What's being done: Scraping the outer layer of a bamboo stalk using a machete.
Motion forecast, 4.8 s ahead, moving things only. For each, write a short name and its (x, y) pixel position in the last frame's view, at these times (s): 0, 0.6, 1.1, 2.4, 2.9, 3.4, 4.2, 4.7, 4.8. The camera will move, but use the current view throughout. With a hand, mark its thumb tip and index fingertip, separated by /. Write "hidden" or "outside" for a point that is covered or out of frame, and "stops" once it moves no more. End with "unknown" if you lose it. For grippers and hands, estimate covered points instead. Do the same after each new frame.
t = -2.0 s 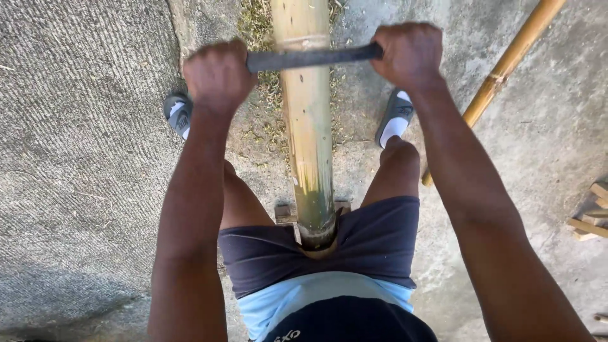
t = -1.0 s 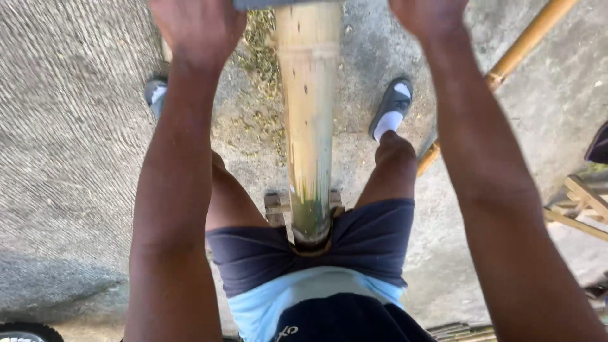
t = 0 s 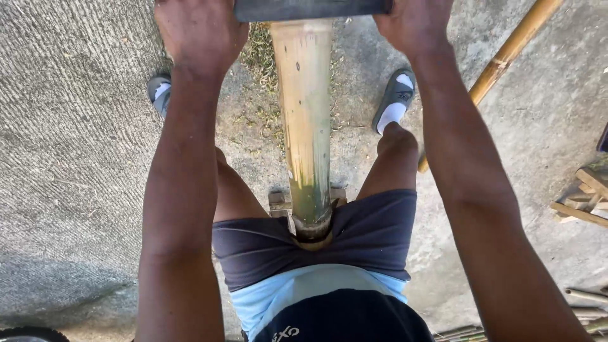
dark-handled machete: (318, 7) (318, 101) (316, 130) (312, 14) (317, 96) (314, 119) (333, 160) (345, 5) (356, 46)
left hand: (225, 16)/(223, 17) (248, 81)/(238, 106) (238, 121)/(239, 132) outside (262, 91)/(260, 73) (257, 113)/(253, 100) (274, 155)/(263, 163) unknown

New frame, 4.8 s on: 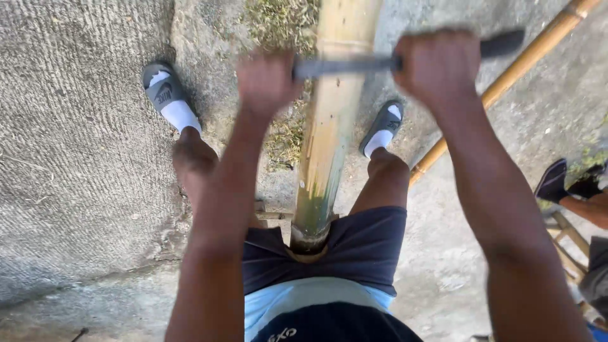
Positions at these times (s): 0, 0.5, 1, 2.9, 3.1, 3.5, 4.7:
dark-handled machete: (375, 64) (360, 106) (368, 4) outside outside outside (383, 20)
thick pale bamboo stalk: (329, 123) (329, 123) (329, 123) (329, 123) (323, 80) (333, 70) (345, 130)
left hand: (304, 61)/(285, 70) (298, 117)/(295, 119) (304, 47)/(300, 55) unknown
right hand: (403, 60)/(407, 58) (349, 116)/(392, 100) (361, 24)/(407, 4) outside outside outside (391, 37)/(397, 47)

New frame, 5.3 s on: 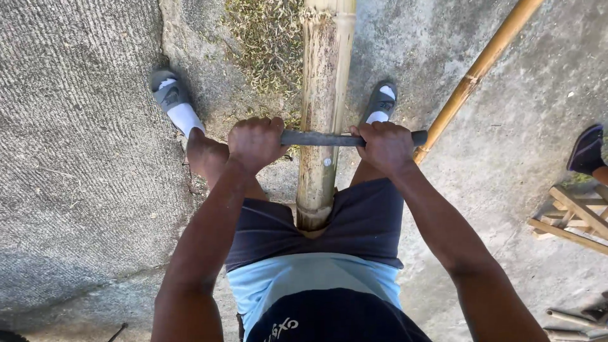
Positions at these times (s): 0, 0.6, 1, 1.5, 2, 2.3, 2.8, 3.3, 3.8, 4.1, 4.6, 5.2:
dark-handled machete: (334, 140) (346, 53) (347, 114) (345, 130) (345, 147) (355, 58) (351, 137) (354, 53) (344, 123) (357, 18) (348, 102) (347, 85)
left hand: (290, 133)/(272, 134) (285, 47)/(272, 54) (303, 99)/(279, 110) (285, 104)/(276, 119) (298, 128)/(276, 145) (294, 44)/(280, 59) (301, 119)/(280, 137) (291, 49)/(279, 64) (292, 107)/(277, 118) (283, 14)/(277, 30) (290, 87)/(278, 106) (285, 66)/(275, 85)
right hand: (356, 140)/(362, 134) (379, 40)/(386, 42) (381, 102)/(387, 100) (380, 109)/(384, 108) (375, 133)/(379, 136) (395, 51)/(397, 54) (385, 123)/(389, 129) (395, 45)/(398, 51) (375, 113)/(380, 111) (400, 23)/(402, 17) (380, 95)/(387, 93) (384, 73)/(388, 77)

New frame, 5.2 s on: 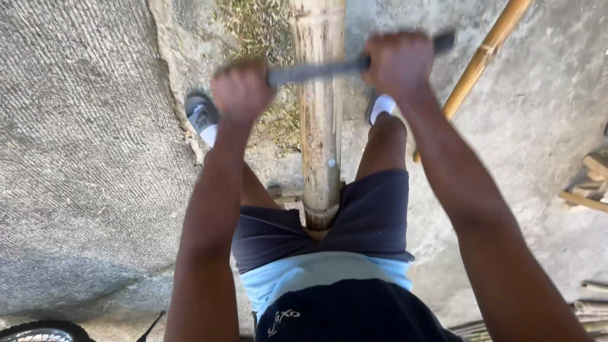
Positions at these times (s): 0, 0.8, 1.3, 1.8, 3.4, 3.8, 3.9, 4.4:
dark-handled machete: (334, 68) (338, 12) (343, 136) (333, 82) hidden (326, 116) (328, 136) (276, 11)
left hand: (267, 56)/(259, 77) outside/(266, 11) (281, 138)/(276, 142) (271, 69)/(260, 84) unknown

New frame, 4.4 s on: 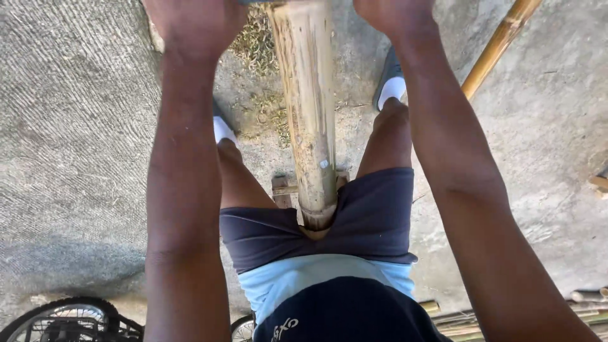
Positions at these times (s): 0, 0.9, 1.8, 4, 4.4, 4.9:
dark-handled machete: (266, 1) (310, 8) (320, 100) (307, 2) (322, 86) (323, 97)
left hand: outside/(227, 2) (227, 1)/(225, 24) (253, 85)/(248, 108) outside/(221, 17) (259, 76)/(255, 99) (265, 88)/(257, 103)

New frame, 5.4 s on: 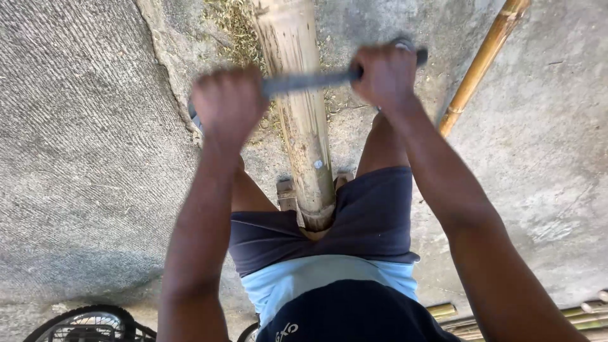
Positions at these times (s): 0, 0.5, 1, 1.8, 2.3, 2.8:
dark-handled machete: (315, 81) (321, 93) (315, 26) (329, 81) (341, 127) (340, 47)
left hand: (247, 63)/(241, 88) (255, 87)/(253, 106) unknown
right hand: (359, 59)/(359, 64) (361, 72)/(364, 81) (368, 26)/(369, 33) (375, 56)/(377, 68) (379, 104)/(383, 112) (399, 25)/(401, 36)

